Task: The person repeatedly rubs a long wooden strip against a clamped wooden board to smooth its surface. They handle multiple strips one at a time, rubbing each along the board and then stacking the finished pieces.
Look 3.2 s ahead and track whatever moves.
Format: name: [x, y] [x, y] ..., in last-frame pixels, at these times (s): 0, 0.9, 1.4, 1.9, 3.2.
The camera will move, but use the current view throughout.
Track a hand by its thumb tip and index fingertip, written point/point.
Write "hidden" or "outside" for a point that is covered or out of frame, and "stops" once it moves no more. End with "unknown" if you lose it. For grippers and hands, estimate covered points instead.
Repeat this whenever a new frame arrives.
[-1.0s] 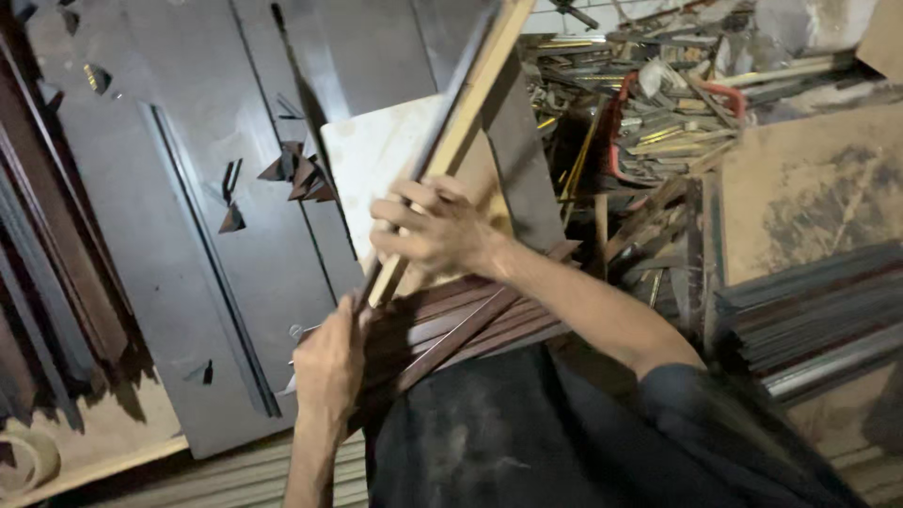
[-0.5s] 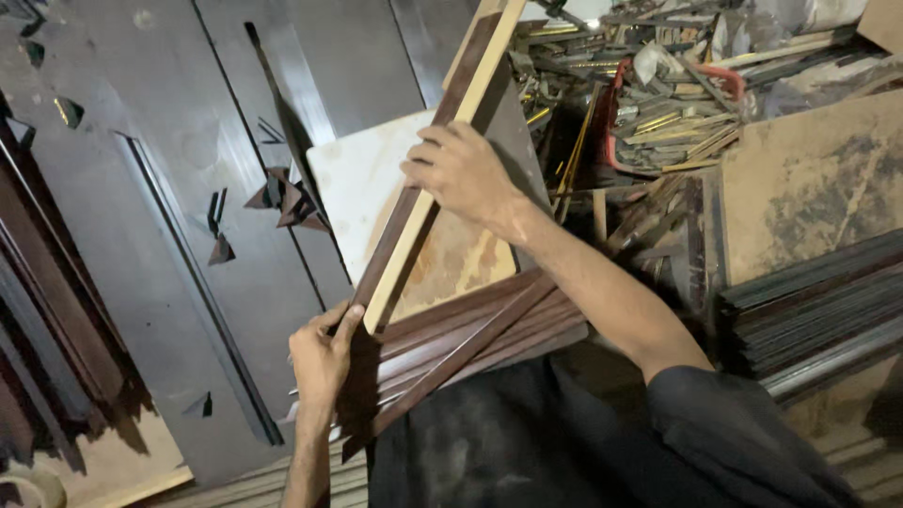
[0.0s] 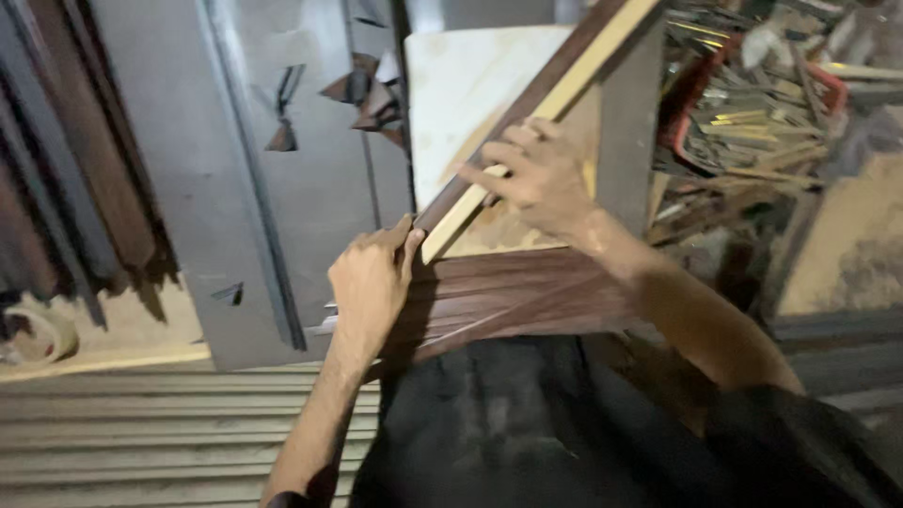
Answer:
bundle of dark brown wooden strips: [494, 299] [492, 293] [504, 282] [519, 340] [682, 298]
left hand: [415, 236]/[404, 225] [498, 324]/[464, 250] [479, 319]/[469, 273] [461, 373]/[484, 312] [515, 333]/[536, 276]
right hand: [467, 190]/[452, 162] [481, 264]/[462, 239] [623, 257]/[586, 256] [574, 350]/[619, 321] [638, 300]/[649, 285]

